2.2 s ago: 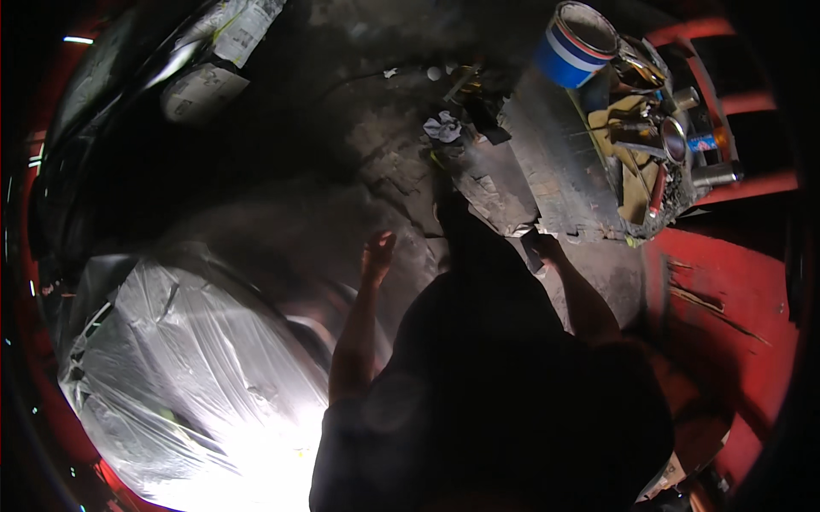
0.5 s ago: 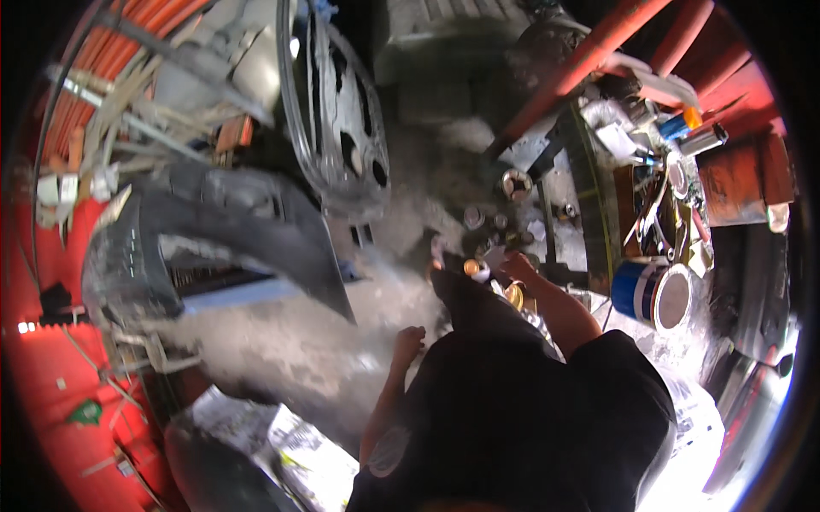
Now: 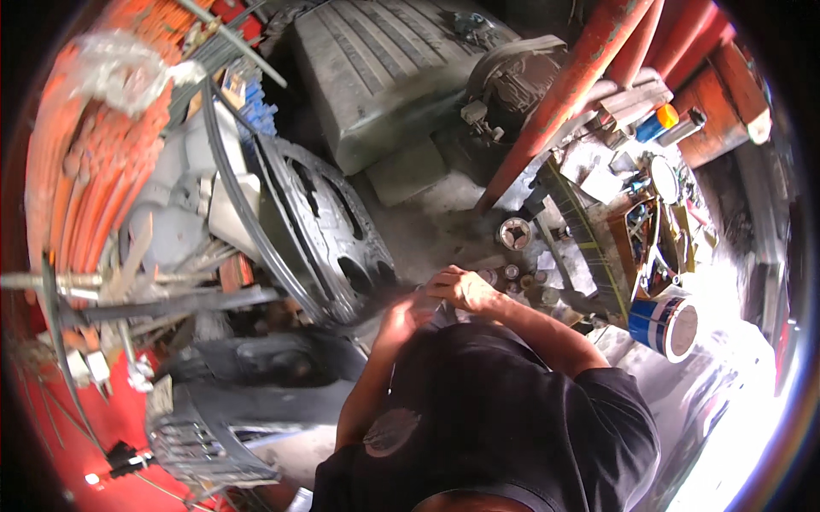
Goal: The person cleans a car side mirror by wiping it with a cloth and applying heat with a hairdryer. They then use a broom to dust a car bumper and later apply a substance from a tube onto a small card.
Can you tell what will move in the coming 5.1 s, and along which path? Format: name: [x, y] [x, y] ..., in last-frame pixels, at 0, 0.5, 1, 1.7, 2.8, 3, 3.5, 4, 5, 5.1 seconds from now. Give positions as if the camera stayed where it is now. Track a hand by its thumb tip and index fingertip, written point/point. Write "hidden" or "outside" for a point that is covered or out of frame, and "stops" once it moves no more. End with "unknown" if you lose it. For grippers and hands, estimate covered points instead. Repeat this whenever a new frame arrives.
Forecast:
flat metal putty spreader: [429, 302] [430, 167] [469, 148] hidden [461, 100] [474, 75] [497, 106] [515, 121] [476, 217] [492, 248]
flat metal putty spreader: hidden hidden hidden hidden [456, 52] [454, 73] [503, 107] [532, 123] [477, 277] [483, 297]
left hand: [409, 294]/[425, 292] [414, 176]/[417, 173] [433, 119]/[428, 120] [478, 70]/[478, 61] [450, 35]/[446, 39] [451, 58]/[447, 63] [500, 99]/[507, 121] [524, 102]/[531, 139] [489, 282]/[469, 284] [487, 293]/[467, 292]
right hand: [446, 297]/[431, 291] [450, 166]/[451, 166] [471, 152]/[471, 161] [406, 168]/[401, 172] [457, 101]/[470, 109] [467, 74]/[476, 84] [479, 108]/[492, 111] [498, 123]/[520, 121] [472, 236]/[493, 235] [483, 256]/[507, 258]

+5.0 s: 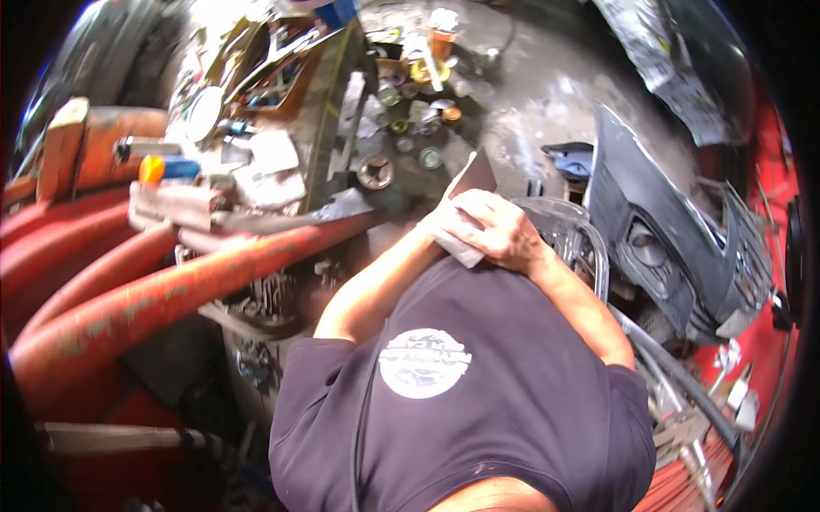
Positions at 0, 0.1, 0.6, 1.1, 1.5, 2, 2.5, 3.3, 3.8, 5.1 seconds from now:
flat metal putty spreader: [455, 238] [466, 199] [565, 95] [608, 28] outside outside outside outside outside [218, 13]
flat metal putty spreader: [473, 178] [482, 157] [509, 101] hidden hidden hidden outside outside outside hidden
left hand: [466, 164]/[485, 179] [476, 157]/[491, 175] [515, 76]/[521, 94] [585, 23]/[595, 37] outside outside outside outside outside [243, 46]/[242, 58]
right hand: [472, 225]/[457, 210] [477, 199]/[463, 177] [561, 97]/[561, 87] [607, 30]/[604, 28] outside outside outside outside outside [214, 9]/[216, 15]

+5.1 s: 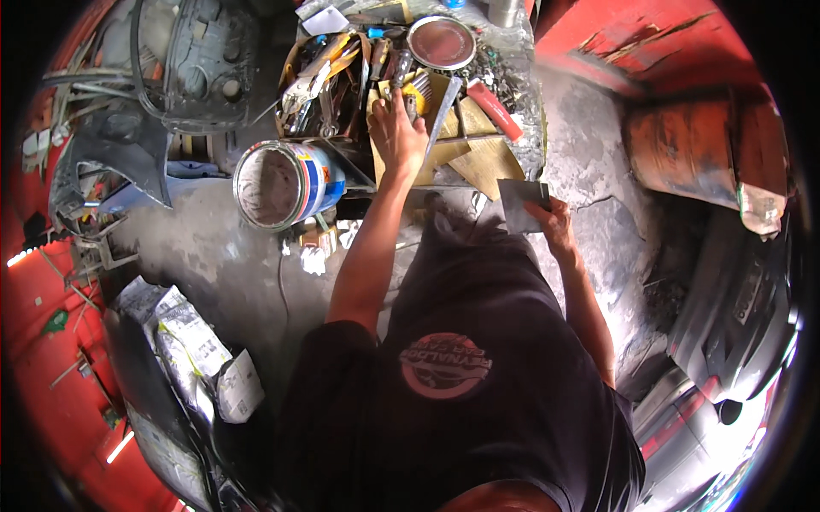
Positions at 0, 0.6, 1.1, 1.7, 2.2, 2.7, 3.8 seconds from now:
flat metal putty spreader: [523, 205] [538, 187] [541, 180] [534, 181] [538, 183] [542, 184] [541, 170]
yellow paintbrush: [414, 96] [410, 94] [391, 79] [325, 70] [340, 52] hidden hidden
bunch of yellow sandpaper sheets: [448, 138] [448, 138] [448, 138] [448, 138] [448, 138] [448, 138] [429, 118]
left hand: [423, 120]/[399, 91] [413, 113]/[395, 96] [391, 96]/[373, 85] [329, 81]/[308, 78] [339, 61]/[317, 38] [386, 98]/[385, 94] [446, 111]/[435, 101]
right hand: [530, 211]/[526, 203] [546, 194]/[544, 187] [546, 182]/[544, 179] [549, 184]/[538, 179] [550, 185]/[540, 182] [550, 188]/[546, 185] [548, 172]/[541, 170]

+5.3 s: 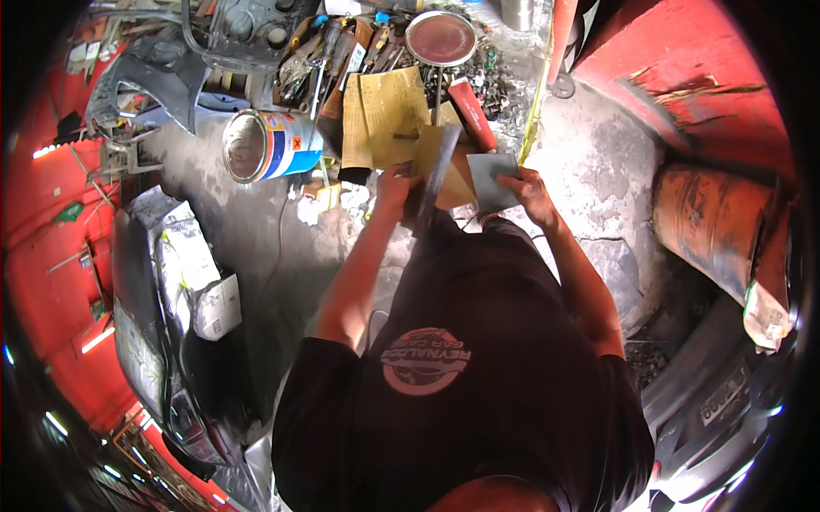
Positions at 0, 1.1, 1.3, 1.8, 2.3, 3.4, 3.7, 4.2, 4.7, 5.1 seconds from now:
flat metal putty spreader: [493, 180] [471, 161] [477, 150] [468, 141] [462, 140] [529, 111] [514, 106] [553, 43] [569, 209] [561, 199]
bunch of yellow sandpaper sheets: [420, 147] [399, 164] [406, 162] [412, 148] [391, 162] [462, 131] [447, 118] outside outside outside
left hand: [419, 179]/[411, 167] [368, 182]/[362, 175] [386, 183]/[377, 177] [388, 169]/[379, 164] [355, 190]/[353, 184] [418, 150]/[422, 140] [394, 127]/[400, 107] [355, 6]/outside outside outside
right hand: [509, 181]/[497, 176] [490, 161]/[481, 155] [491, 150]/[486, 148] [475, 142]/[470, 140] [480, 138]/[467, 142] [544, 117]/[531, 104] [511, 114]/[505, 103] [563, 60]/[563, 47] [572, 222]/[577, 211] [564, 229]/[565, 207]

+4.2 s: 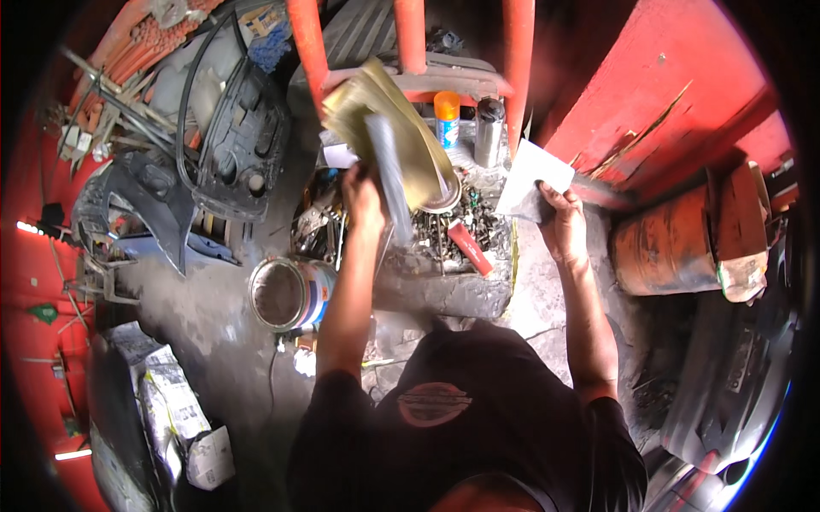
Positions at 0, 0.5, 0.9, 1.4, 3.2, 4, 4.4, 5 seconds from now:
flat metal putty spreader: [534, 180] [561, 300] [551, 296] [516, 283] [517, 223] [285, 360] [441, 360] [508, 292]
blue and white filler can: [292, 294] [292, 294] [292, 294] [292, 294] [292, 294] [271, 361] [392, 364] [458, 283]
bunch of yellow sandpaper sheets: [388, 138] [380, 86] [385, 87] hidden hidden hidden hidden hidden
left hand: [377, 164]/[378, 156] [385, 90]/[366, 91] [373, 77]/[357, 84] [454, 271]/[459, 261] [375, 346]/[380, 339] [270, 362]/[280, 349] [359, 370]/[367, 354] [419, 300]/[422, 288]
right hand: [543, 192]/[540, 181] [566, 308]/[566, 299] [560, 317]/[557, 300] [524, 277]/[518, 275] [523, 220]/[516, 214] [299, 352]/[286, 347] [454, 355]/[434, 355] [520, 286]/[504, 279]

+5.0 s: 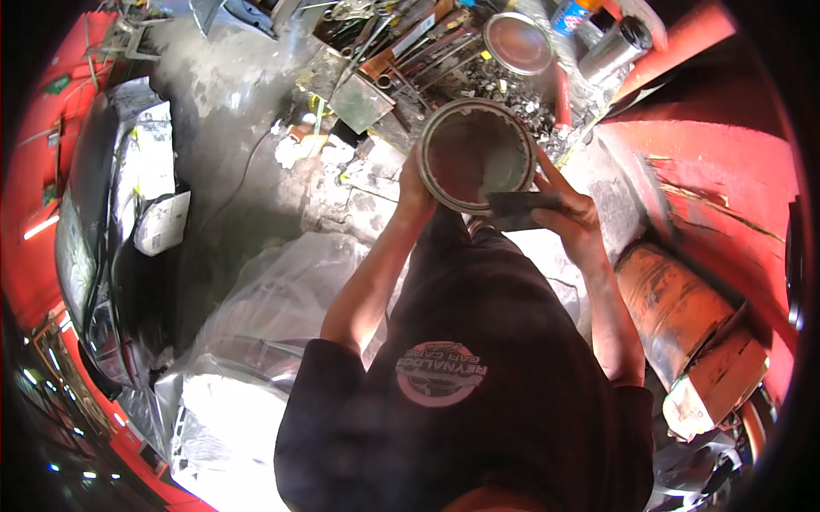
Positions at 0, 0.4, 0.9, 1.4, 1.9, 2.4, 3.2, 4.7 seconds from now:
flat metal putty spreader: [521, 210] [579, 200] [588, 199] [596, 172] [584, 218] [604, 260] [633, 121] [433, 117]
flat metal putty spreader: hidden hidden hidden hidden hidden [546, 242] [561, 233] hidden
blue and white filler can: [475, 157] [478, 162] [478, 162] [478, 162] [478, 162] [478, 162] [478, 162] [471, 179]
left hand: [423, 147]/[436, 137] [362, 121]/[354, 123] [346, 107]/[336, 106] [395, 223]/[399, 222] [565, 244]/[545, 212] [539, 243]/[534, 230] [575, 261]/[560, 236] [538, 226]/[539, 215]
right hand: [538, 216]/[528, 194] [585, 214]/[583, 189] [607, 204]/[596, 192] [605, 160]/[602, 167] [599, 221]/[597, 208] [609, 258]/[605, 246] [645, 125]/[630, 105] [460, 107]/[452, 101]

